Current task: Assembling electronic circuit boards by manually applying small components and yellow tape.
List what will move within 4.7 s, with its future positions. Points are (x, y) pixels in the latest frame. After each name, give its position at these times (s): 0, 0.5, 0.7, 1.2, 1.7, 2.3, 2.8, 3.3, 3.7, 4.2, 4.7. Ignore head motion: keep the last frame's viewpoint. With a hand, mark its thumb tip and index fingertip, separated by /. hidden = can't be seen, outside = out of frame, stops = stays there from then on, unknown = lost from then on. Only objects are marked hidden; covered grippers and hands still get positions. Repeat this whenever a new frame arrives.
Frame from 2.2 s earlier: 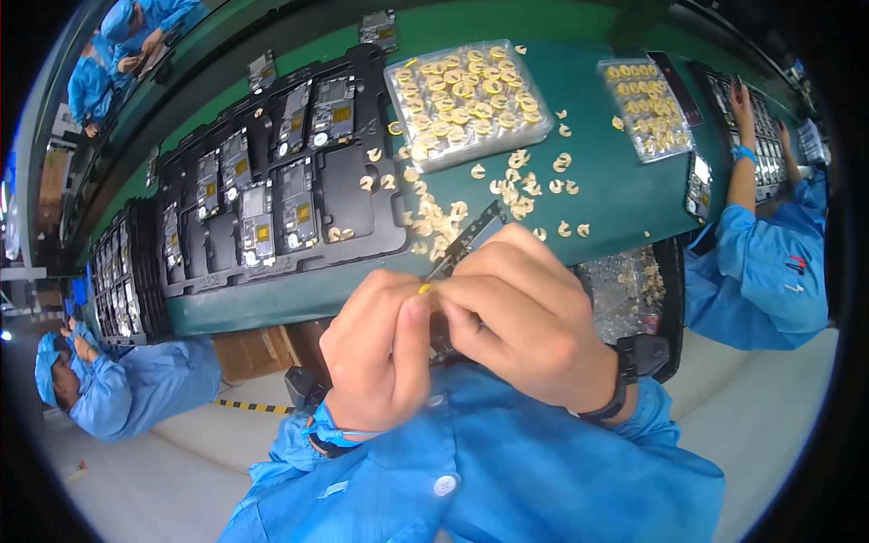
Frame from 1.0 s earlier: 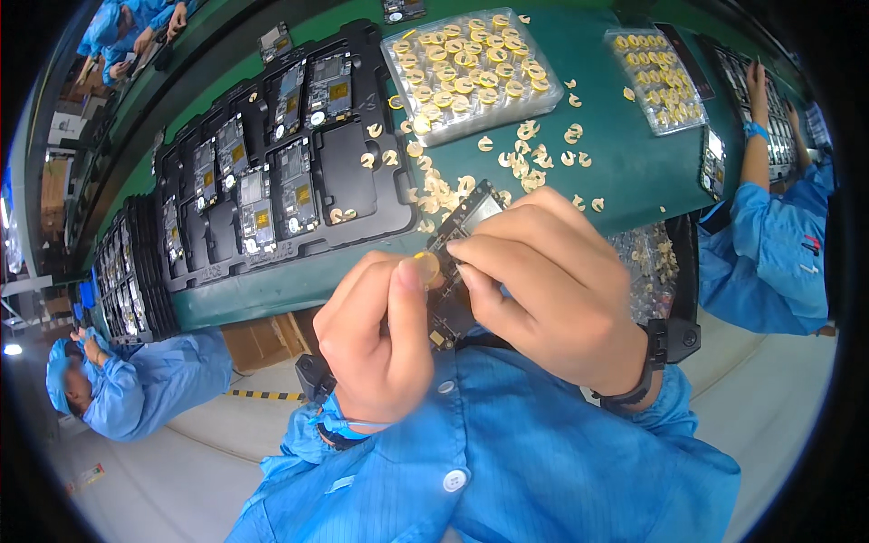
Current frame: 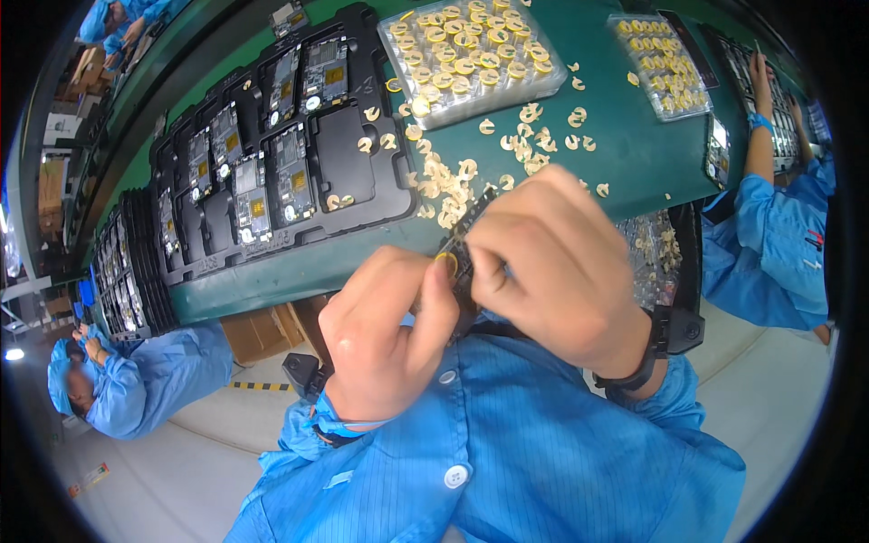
black circuit board with metal shield: (468, 251) (491, 265) (479, 277) (457, 285) (400, 198) (415, 177) (374, 291) (409, 285) (400, 189) (356, 185) (321, 198)
yellow adhesive ring: (445, 263) (449, 268) (441, 267) (461, 257) (517, 210) (521, 176) (435, 273) (425, 257) (446, 262) (443, 254) (433, 252)
left hand: (440, 267)/(438, 272) (422, 265)/(444, 280) (420, 260)/(441, 271) (407, 251)/(445, 268) (399, 251)/(374, 185) (435, 250)/(432, 197) (416, 249)/(438, 215) (413, 238)/(440, 228) (402, 252)/(394, 194) (442, 267)/(429, 219) (437, 276)/(426, 219)
right hand: (486, 245)/(486, 242) (591, 173)/(577, 154) (501, 246)/(485, 209) (482, 259)/(478, 236) (534, 213)/(531, 200) (548, 166)/(542, 154) (461, 268)/(466, 252) (444, 260)/(448, 242) (452, 271)/(452, 260) (458, 258)/(458, 242) (447, 255)/(448, 241)

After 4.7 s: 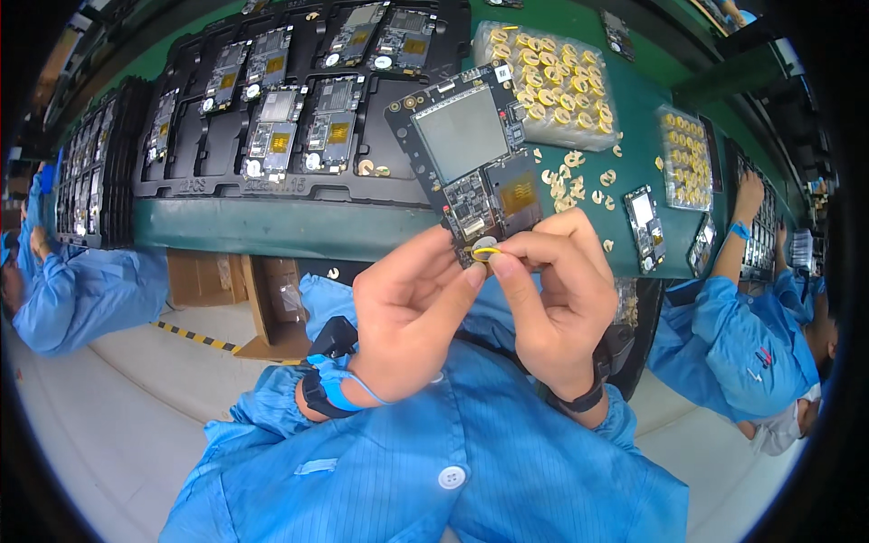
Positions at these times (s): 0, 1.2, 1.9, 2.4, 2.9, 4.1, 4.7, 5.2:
black circuit board with metal shield: (468, 163) (435, 151) outside outside outside stops
black circuit board with metal shield: (645, 227) (668, 225) (648, 230) (663, 191) (330, 138) (192, 151) (187, 128) (190, 123)
black circuit board with metal shield: (616, 34) (616, 34) (616, 34) (616, 34) (616, 34) (659, 43) (234, 28) (208, 61)
yellow adhesive ring: (485, 252) (437, 228) hidden hidden hidden hidden hidden hidden
left hand: (477, 276)/(482, 220) (425, 225)/(432, 200) outside outside (327, 163)/(321, 145) (199, 159)/(177, 160) (206, 140)/(187, 136) (207, 145)/(192, 137)
right hand: (495, 260)/(505, 248) (646, 230)/(661, 213) (642, 238)/(655, 228) (663, 206)/(666, 192) (453, 170)/(458, 150) (652, 34)/(656, 37) (235, 21)/(243, 22) (212, 34)/(250, 28)

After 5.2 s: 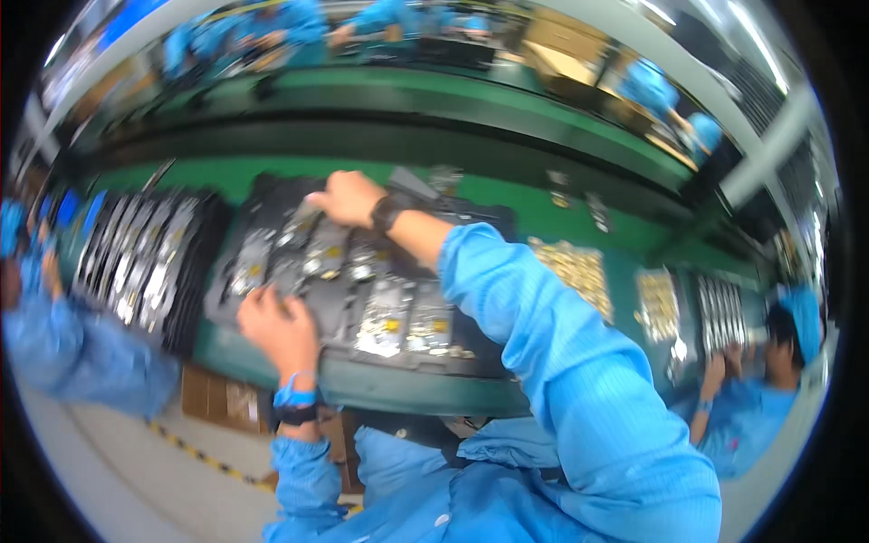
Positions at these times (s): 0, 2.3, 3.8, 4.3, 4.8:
black circuit board with metal shield: (597, 212) (464, 340) (475, 344) stops
black circuit board with metal shield: (445, 179) (473, 189) (481, 366) (519, 384) (514, 384)
left hand: (289, 300)/(274, 288) (479, 389)/(482, 347) (479, 410)/(487, 391) (516, 419)/(523, 411) (522, 424)/(525, 416)
right hand: (308, 197)/(336, 202) (461, 188)/(482, 170) (568, 308)/(566, 300) (545, 422)/(545, 402) (537, 417)/(538, 398)

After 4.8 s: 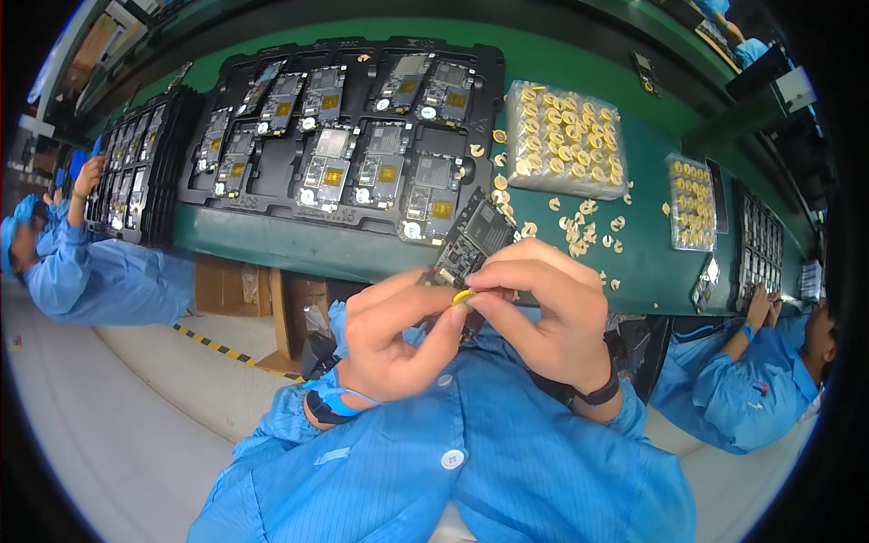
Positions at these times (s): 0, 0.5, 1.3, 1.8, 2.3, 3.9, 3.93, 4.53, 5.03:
black circuit board with metal shield: (471, 251) (470, 248) (489, 284) (506, 263) (499, 243) (501, 210) (500, 210) (502, 212) (511, 213)
yellow adhesive ring: (463, 296) (463, 289) (472, 298) (487, 283) (500, 287) (476, 283) stops
left hand: (460, 308)/(465, 296) (460, 301)/(464, 290) (461, 293)/(474, 301) (472, 286)/(486, 284) (481, 289)/(491, 277) (467, 304)/(465, 238) (468, 305)/(465, 239) (472, 305)/(473, 245) (477, 294)/(485, 242)
right hand: (480, 302)/(478, 272) (476, 295)/(479, 272) (486, 318)/(479, 295) (622, 243)/(623, 236) (514, 304)/(522, 279) (497, 286)/(498, 280) (497, 285)/(497, 280) (496, 287)/(501, 279) (496, 287)/(506, 279)

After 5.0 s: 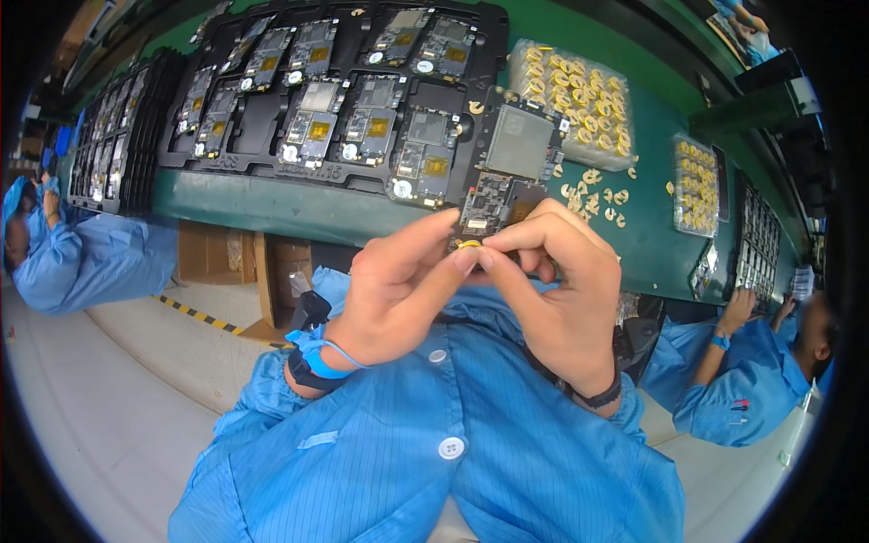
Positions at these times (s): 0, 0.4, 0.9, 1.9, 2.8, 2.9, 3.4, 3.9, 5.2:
black circuit board with metal shield: (511, 174) (469, 174) (475, 157) outside stops
yellow adhesive ring: (468, 246) (438, 244) hidden hidden hidden hidden hidden hidden hidden
yellow adhesive ring: hidden hidden hidden (578, 101) (510, 198) (501, 204) (493, 217) (487, 212) (499, 245)
left hand: (469, 264)/(480, 205) (440, 242)/(453, 212) (449, 202)/(456, 176) (396, 180)/(406, 168) (494, 210)/(497, 185) (488, 211)/(492, 191) (481, 218)/(484, 204) (489, 229)/(497, 194) (476, 253)/(517, 202)
right hand: (491, 256)/(502, 248) (468, 250)/(484, 223) (492, 225)/(502, 216) (588, 109)/(585, 93) (529, 209)/(519, 196) (522, 214)/(516, 201) (513, 225)/(506, 220) (491, 237)/(506, 225) (529, 240)/(534, 227)

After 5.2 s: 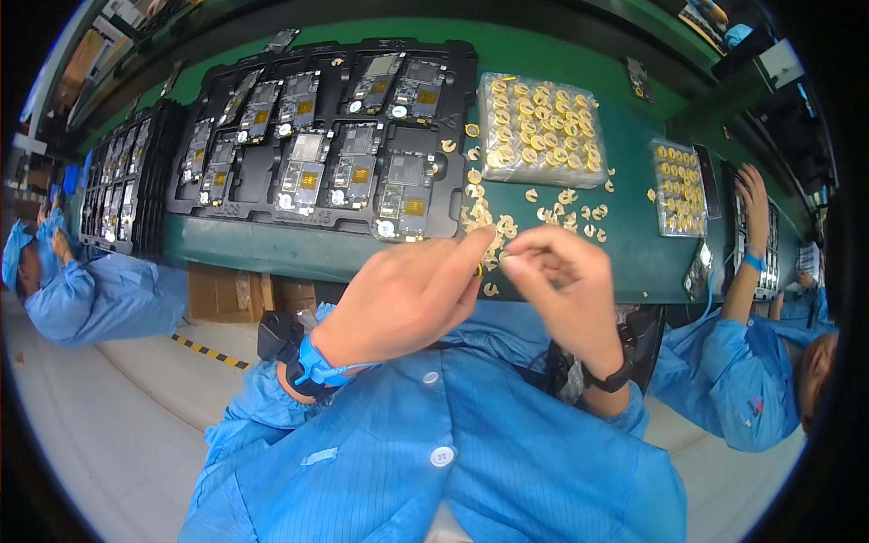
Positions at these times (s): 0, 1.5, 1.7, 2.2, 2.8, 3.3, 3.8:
black circuit board with metal shield: (405, 193) (404, 193) (398, 194) (380, 193) (377, 195) (380, 193) (385, 206)
yellow adhesive ring: (478, 271) (401, 228) (396, 233) (369, 253) (365, 262) stops
left hand: (460, 280)/(488, 231) (383, 233)/(392, 240) (384, 238)/(391, 236) (361, 258)/(369, 237) (358, 269)/(361, 242) (360, 266)/(358, 239) (360, 268)/(360, 249)
right hand: (507, 264)/(511, 251) (409, 223)/(417, 224) (406, 230)/(414, 231) (382, 250)/(389, 247) (381, 261)/(392, 259) (384, 263)/(386, 252) (387, 270)/(375, 256)

